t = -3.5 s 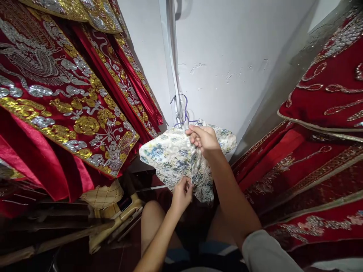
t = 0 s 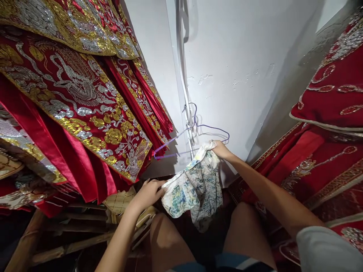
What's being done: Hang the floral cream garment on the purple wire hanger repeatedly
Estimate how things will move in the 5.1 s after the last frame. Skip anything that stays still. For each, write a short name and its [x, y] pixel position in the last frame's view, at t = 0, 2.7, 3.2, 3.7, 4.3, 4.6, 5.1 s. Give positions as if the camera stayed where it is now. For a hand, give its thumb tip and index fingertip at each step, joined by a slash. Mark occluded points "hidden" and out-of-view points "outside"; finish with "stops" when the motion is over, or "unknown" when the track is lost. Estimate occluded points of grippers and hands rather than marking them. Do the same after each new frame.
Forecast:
cream floral garment: [196, 189] hidden hidden [177, 177] [182, 171] [183, 171] [194, 165]
right hand: [206, 145]/[209, 150] [255, 193]/[245, 198] [227, 196]/[221, 203] [194, 188]/[199, 198] [203, 190]/[209, 197] [206, 191]/[211, 201] [202, 190]/[203, 199]

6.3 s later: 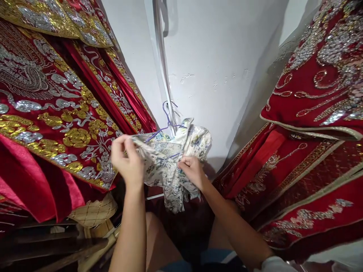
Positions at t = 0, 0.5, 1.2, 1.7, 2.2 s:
cream floral garment: [173, 162] [180, 164] [199, 186] [196, 204] [176, 203]
right hand: [178, 163]/[184, 169] [191, 181]/[195, 187] [201, 197]/[206, 197] [198, 198]/[195, 189] [192, 166]/[195, 163]

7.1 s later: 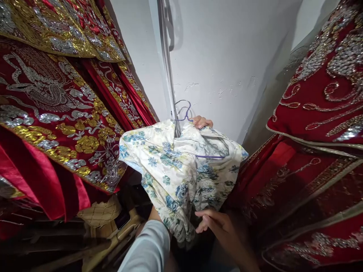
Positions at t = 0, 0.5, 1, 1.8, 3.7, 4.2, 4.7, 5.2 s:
cream floral garment: hidden [170, 187] [163, 185] [175, 177] [181, 181] [190, 210] [194, 217] [198, 224]
right hand: [205, 214]/[195, 215] [214, 169]/[215, 181] [182, 176]/[187, 182] [186, 198]/[188, 207] [187, 196]/[191, 204] [189, 205]/[190, 209] unknown

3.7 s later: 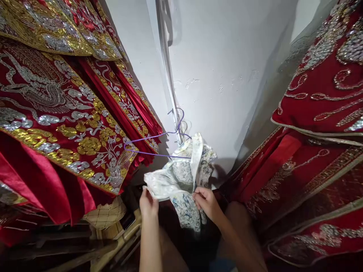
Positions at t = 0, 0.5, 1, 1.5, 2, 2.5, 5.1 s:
cream floral garment: [184, 180] [196, 208] [200, 215] [205, 222] [184, 203] [185, 188] [157, 185]
left hand: [145, 182]/[148, 182] [191, 191]/[194, 193] [195, 188]/[200, 183] [190, 211]/[182, 213] [167, 199]/[157, 202] [147, 181]/[151, 176] unknown
right hand: [192, 194]/[196, 201] [194, 203]/[195, 207] unknown

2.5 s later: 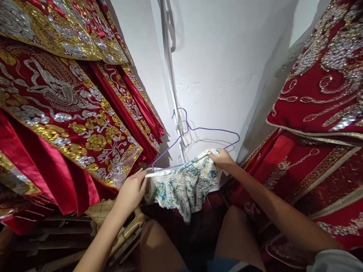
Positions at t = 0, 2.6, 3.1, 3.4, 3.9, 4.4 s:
cream floral garment: [184, 185] [159, 180] [172, 184] [169, 185] [174, 180] [183, 168]
purple wire hanger: [192, 140] hidden hidden [179, 140] stops
right hand: [209, 155]/[216, 158] [223, 203]/[203, 182] [205, 195]/[201, 197] [191, 196]/[195, 199] [186, 201]/[189, 213] [188, 201]/[189, 210]

